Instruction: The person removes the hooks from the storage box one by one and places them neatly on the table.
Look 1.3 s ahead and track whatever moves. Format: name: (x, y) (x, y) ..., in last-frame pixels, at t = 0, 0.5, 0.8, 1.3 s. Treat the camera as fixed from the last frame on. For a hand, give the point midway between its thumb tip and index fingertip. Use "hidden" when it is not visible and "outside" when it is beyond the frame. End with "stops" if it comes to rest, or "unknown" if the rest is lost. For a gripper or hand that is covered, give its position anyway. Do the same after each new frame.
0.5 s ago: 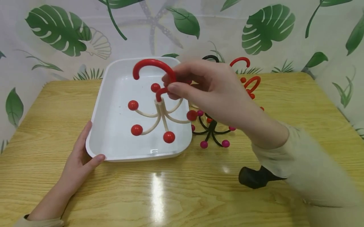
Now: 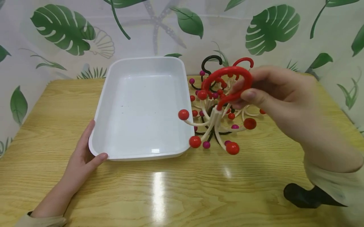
red and cream multi-prong hook: (217, 108) (265, 112) (265, 119) hidden

